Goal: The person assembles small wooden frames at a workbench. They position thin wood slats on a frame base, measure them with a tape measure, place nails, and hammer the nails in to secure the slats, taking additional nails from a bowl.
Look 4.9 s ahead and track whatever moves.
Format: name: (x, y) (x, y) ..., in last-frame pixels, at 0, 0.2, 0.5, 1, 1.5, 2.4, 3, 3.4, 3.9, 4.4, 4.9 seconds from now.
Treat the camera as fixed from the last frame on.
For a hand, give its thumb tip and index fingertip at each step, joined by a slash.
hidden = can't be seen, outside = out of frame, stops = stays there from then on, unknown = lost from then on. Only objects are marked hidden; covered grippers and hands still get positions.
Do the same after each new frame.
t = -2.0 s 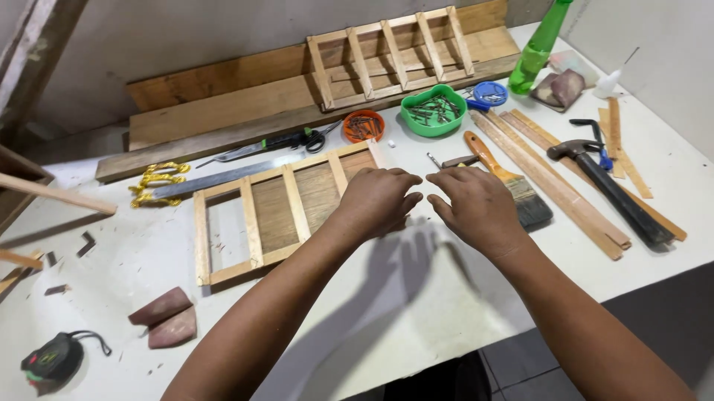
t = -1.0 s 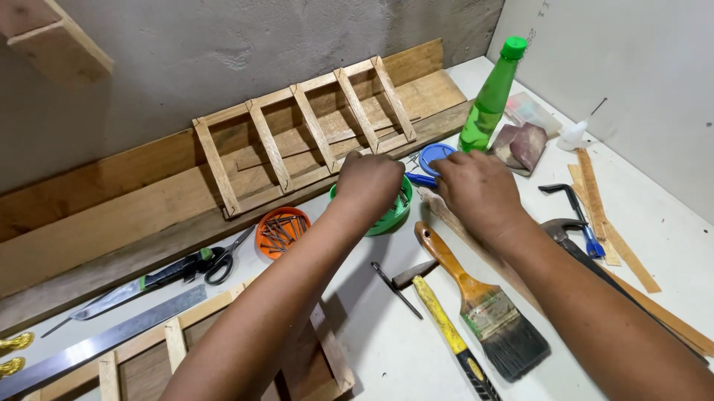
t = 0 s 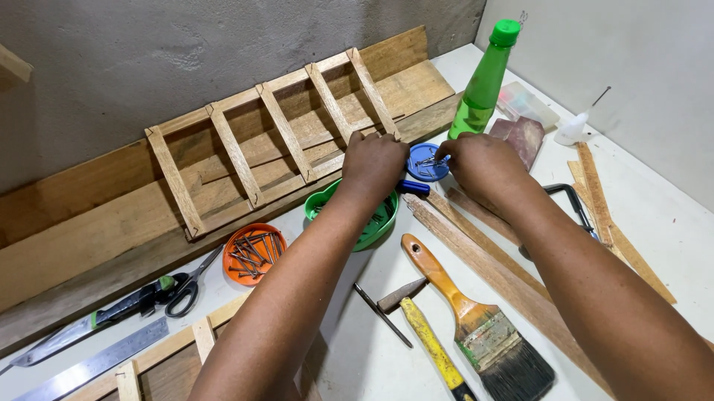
small metal nail: hidden hidden hidden hidden hidden hidden hidden (398, 143) (399, 151) (395, 183) (292, 307)
left hand: (395, 160)/(401, 161) (409, 166)/(421, 162) (407, 165)/(412, 163) (407, 159)/(409, 158) (379, 161)/(379, 159) (381, 155)/(383, 158) (383, 155)/(382, 158) (394, 153)/(386, 152) (392, 143)/(393, 149) (390, 187)/(390, 184) (286, 318)/(283, 298)
right hand: (455, 165)/(439, 159) (456, 167)/(438, 163) (451, 166)/(442, 160) (448, 165)/(441, 157) (427, 170)/(417, 162) (411, 164)/(400, 152) (413, 157)/(402, 151) (409, 158)/(411, 147) (407, 153)/(414, 150) (400, 190)/(397, 197) (297, 316)/(302, 310)

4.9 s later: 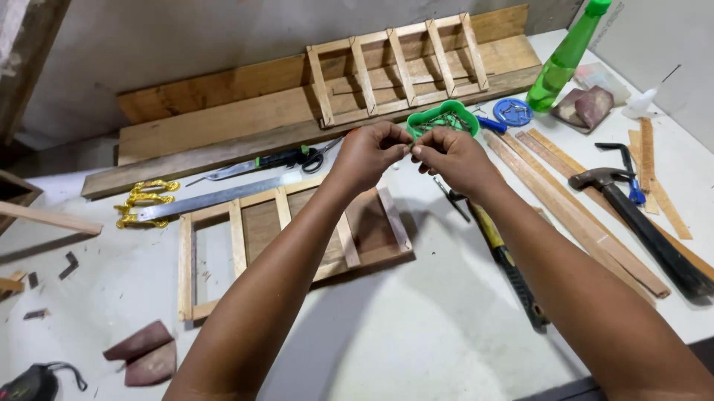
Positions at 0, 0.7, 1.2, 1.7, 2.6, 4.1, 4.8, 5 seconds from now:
small hammer with yellow and black handle: (496, 245) (496, 245) (496, 245) (496, 245) (496, 245) (496, 246) (407, 219) (368, 224)
small metal nail: (412, 146) (336, 159) (322, 169) (320, 174) (326, 177) hidden hidden hidden
left hand: (408, 150)/(406, 141) (332, 171)/(328, 138) (330, 193)/(320, 172) (331, 193)/(321, 171) (333, 194)/(321, 173) (452, 178)/(464, 173) (356, 156)/(352, 135) (308, 164)/(308, 144)
right hand: (415, 150)/(415, 153) (342, 155)/(345, 157) (324, 167)/(329, 163) (322, 170)/(329, 167) (333, 171)/(337, 163) (479, 219)/(489, 198) (382, 193)/(371, 173) (344, 198)/(328, 177)

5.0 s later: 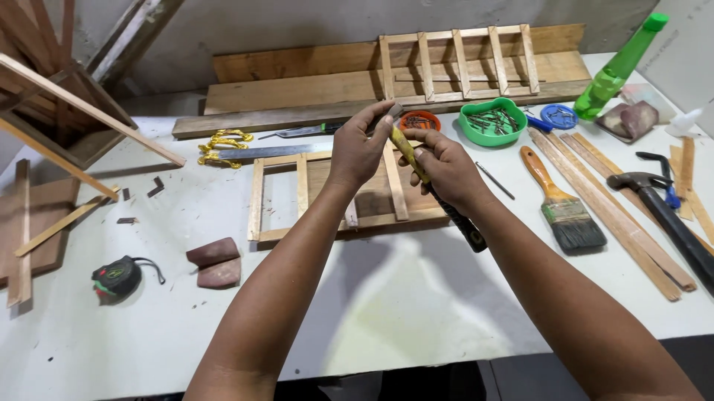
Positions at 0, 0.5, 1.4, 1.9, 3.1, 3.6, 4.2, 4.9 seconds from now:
small hammer with yellow and black handle: (431, 180) (417, 153) (430, 155) (427, 146) (427, 158) (428, 153) (426, 158) (481, 189)
left hand: (391, 117)/(391, 103) (370, 114)/(370, 110) (402, 173)/(381, 143) (402, 171)/(381, 143) (403, 173)/(381, 144) (402, 172)/(381, 144) (401, 173)/(381, 144) (415, 159)/(392, 125)
right hand: (416, 152)/(403, 134) (404, 154)/(405, 136) (422, 151)/(413, 128) (418, 143)/(410, 116) (418, 158)/(407, 135) (420, 151)/(407, 125) (417, 156)/(404, 133) (463, 169)/(471, 157)

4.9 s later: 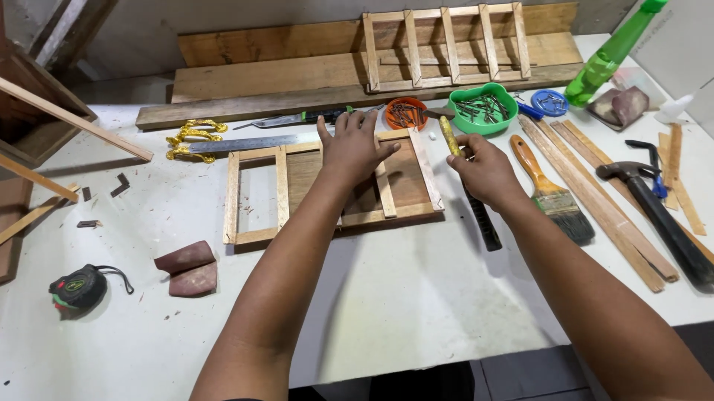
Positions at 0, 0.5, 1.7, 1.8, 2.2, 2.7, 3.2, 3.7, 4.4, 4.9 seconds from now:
small hammer with yellow and black handle: (466, 176) (478, 205) (467, 236) stops
left hand: (398, 147)/(372, 110) (456, 176)/(450, 157) (471, 103)/(466, 103) (469, 96)/(467, 100) (466, 94)/(466, 99) (466, 94)/(464, 100) (473, 94)/(472, 99) (475, 87)/(471, 89) (482, 90)/(483, 84) (486, 80)/(485, 82)
right hand: (449, 158)/(457, 144) (469, 195)/(475, 179) (521, 110)/(521, 102) (515, 101)/(512, 96) (497, 100)/(494, 98) (497, 104)/(495, 99) (498, 104)/(496, 99) (500, 103)/(495, 92) (497, 90)/(498, 87) (499, 84)/(499, 83)

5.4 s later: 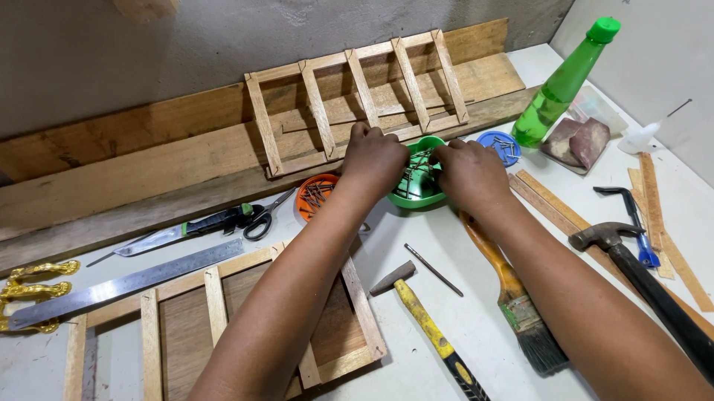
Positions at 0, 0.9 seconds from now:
right hand: (439, 173)/(436, 161) (427, 179)/(421, 171)

